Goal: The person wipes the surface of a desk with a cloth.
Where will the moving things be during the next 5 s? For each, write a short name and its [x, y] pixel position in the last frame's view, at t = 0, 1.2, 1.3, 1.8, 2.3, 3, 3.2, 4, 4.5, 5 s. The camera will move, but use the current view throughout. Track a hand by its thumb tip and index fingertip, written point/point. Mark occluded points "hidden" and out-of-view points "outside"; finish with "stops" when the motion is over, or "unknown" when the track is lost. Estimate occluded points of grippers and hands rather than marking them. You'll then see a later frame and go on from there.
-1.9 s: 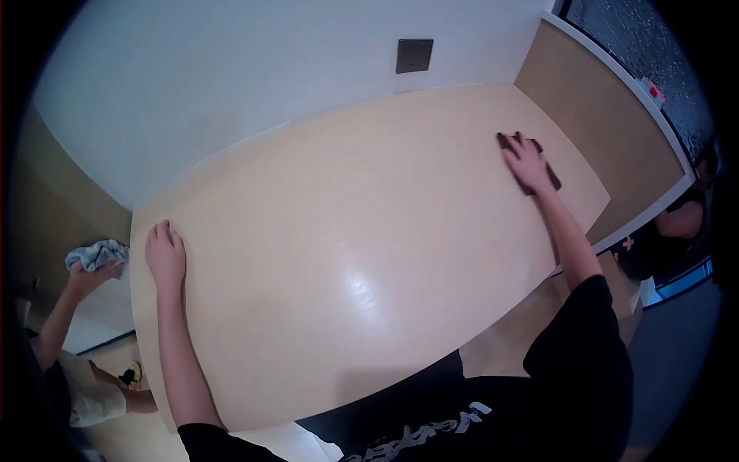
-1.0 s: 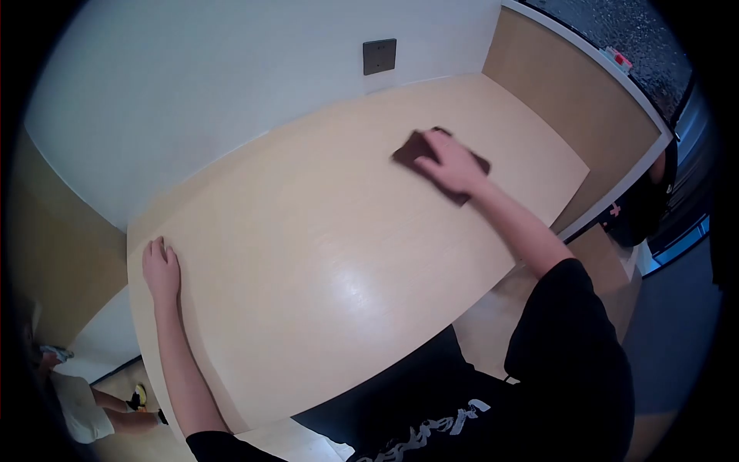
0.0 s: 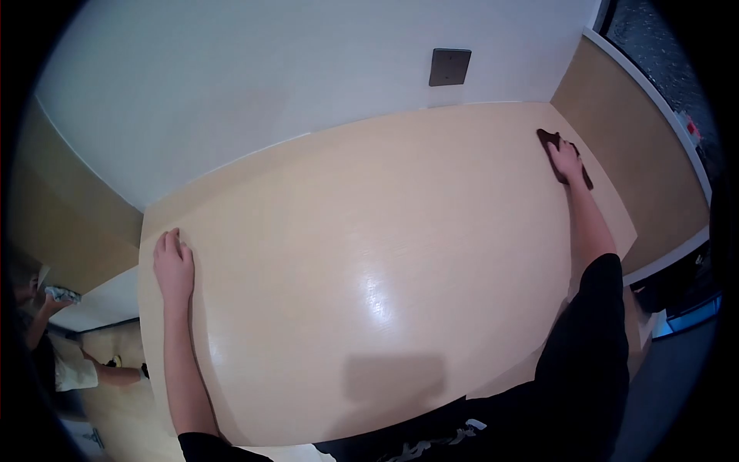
dark brown cleaning cloth: [563, 158] [419, 176] [463, 161] [556, 145] [552, 137] [334, 201] [397, 184] [552, 142] [545, 127] [528, 128]
right hand: [548, 143]/[560, 139] [390, 171]/[391, 148] [438, 151]/[441, 132] [543, 131]/[549, 123] [535, 123]/[542, 112] [298, 218]/[288, 194] [376, 182]/[365, 161] [542, 129]/[547, 121] [536, 116]/[540, 110] [516, 113]/[529, 116]

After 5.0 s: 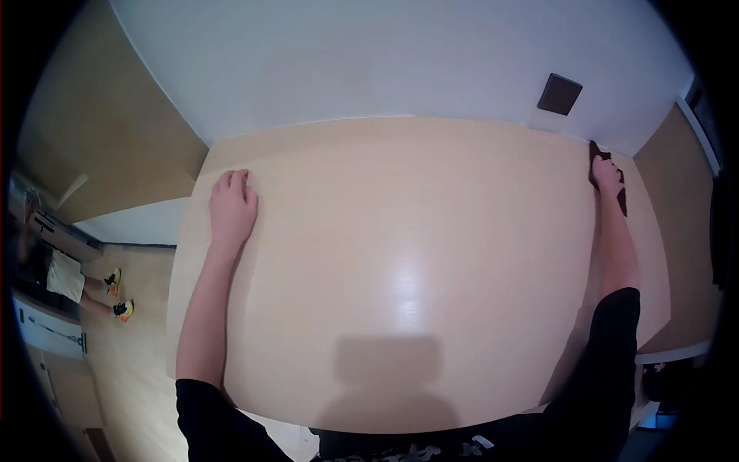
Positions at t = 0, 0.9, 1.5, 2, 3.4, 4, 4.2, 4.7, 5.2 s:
dark brown cleaning cloth: [606, 176] [436, 186] [478, 150] [328, 148] [317, 159] [497, 169] [445, 165] [198, 204] [224, 205]
left hand: [247, 188]/[244, 173] [300, 197]/[302, 170] [506, 169]/[495, 139] [358, 153]/[338, 127] [350, 154]/[325, 126] [531, 174]/[512, 142] [480, 166]/[463, 135] [209, 193]/[198, 175] [253, 196]/[231, 171]
right hand: [599, 157]/[609, 163] [495, 174]/[499, 151] [532, 183]/[535, 173] [533, 183]/[536, 171] [521, 187]/[529, 170] [552, 178]/[557, 164] stops

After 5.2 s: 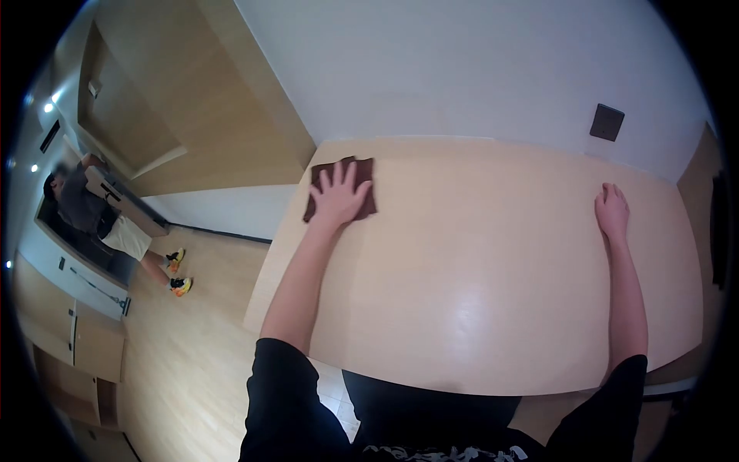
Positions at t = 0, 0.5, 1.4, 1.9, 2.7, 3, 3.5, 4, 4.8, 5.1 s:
dark brown cleaning cloth: [341, 189] [583, 219] [306, 193] [341, 193] [528, 221] [348, 192] [312, 168] [374, 162] [494, 171] [307, 175]
left hand: [369, 185]/[349, 163] [608, 229]/[600, 199] [321, 186]/[311, 168] [367, 189]/[351, 166] [554, 231]/[543, 191] [371, 187]/[355, 164] [317, 161]/[303, 151] [396, 161]/[377, 139] [516, 179]/[513, 151] [324, 171]/[315, 153]
right hand: [603, 195]/[605, 186] [615, 194]/[611, 185] [616, 197]/[614, 188] [614, 196]/[613, 187] [616, 199]/[614, 187] [612, 192]/[611, 185] [597, 158]/[598, 152] [588, 142]/[589, 138] stops

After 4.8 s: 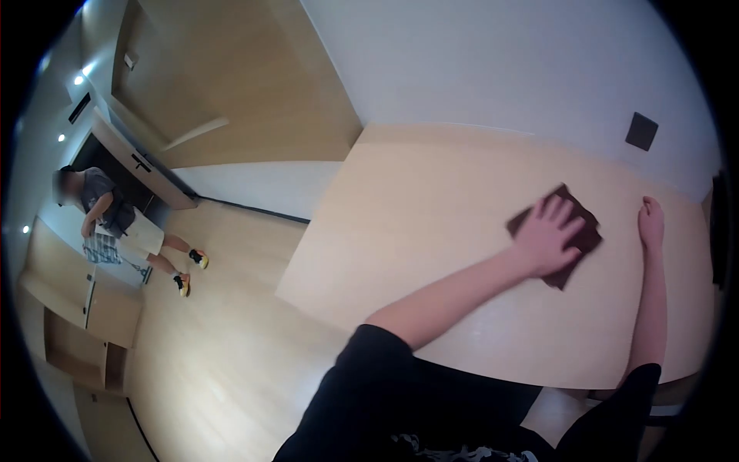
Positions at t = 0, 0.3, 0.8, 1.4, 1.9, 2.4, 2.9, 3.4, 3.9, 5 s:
dark brown cleaning cloth: [554, 236] [349, 202] [351, 200] [612, 266] [411, 259] [332, 213] [505, 281] [578, 323] [316, 259] [557, 289]
left hand: [575, 252]/[578, 218] [369, 201]/[361, 177] [373, 201]/[356, 177] [632, 290]/[632, 252] [434, 279]/[442, 237] [343, 210]/[329, 187] [525, 311]/[541, 262] [589, 359]/[609, 319] [323, 257]/[313, 229] [567, 324]/[589, 285]

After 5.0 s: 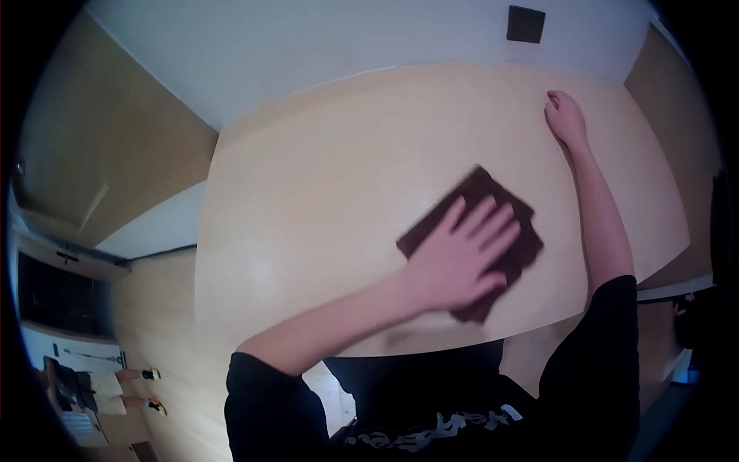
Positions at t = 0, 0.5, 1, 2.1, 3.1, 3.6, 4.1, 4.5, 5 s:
dark brown cleaning cloth: [471, 243] [436, 101] [432, 110] [380, 237] [377, 171] [346, 321] [346, 227] [348, 107] [346, 122]
left hand: [500, 279]/[515, 224] [466, 103]/[451, 76] [468, 121]/[455, 84] [400, 261]/[409, 209] [399, 182]/[395, 140] [376, 345]/[357, 300] [372, 239]/[363, 189] [367, 103]/[347, 84] [367, 121]/[348, 95]

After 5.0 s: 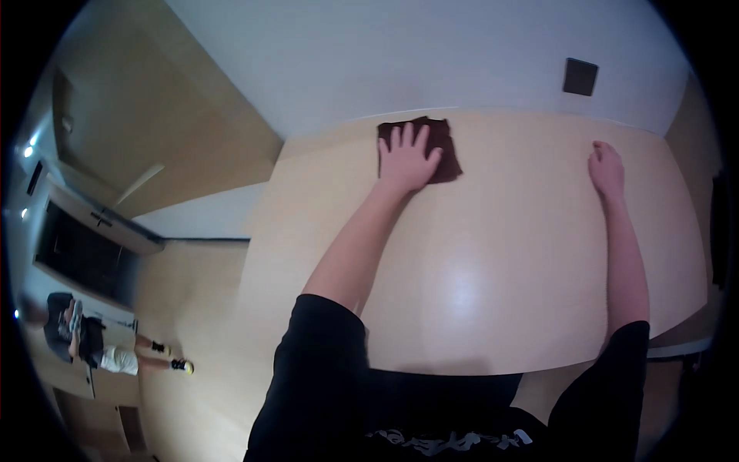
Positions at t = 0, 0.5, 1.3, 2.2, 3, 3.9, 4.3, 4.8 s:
dark brown cleaning cloth: [418, 150] [365, 323] [396, 252] [407, 161] [363, 356] [396, 145] [398, 144] [391, 187]
left hand: [438, 152]/[422, 125] [386, 340]/[385, 295] [419, 261]/[417, 216] [427, 160]/[410, 132] [392, 391]/[379, 344] [414, 136]/[396, 116] [411, 137]/[397, 118] [402, 180]/[391, 156]

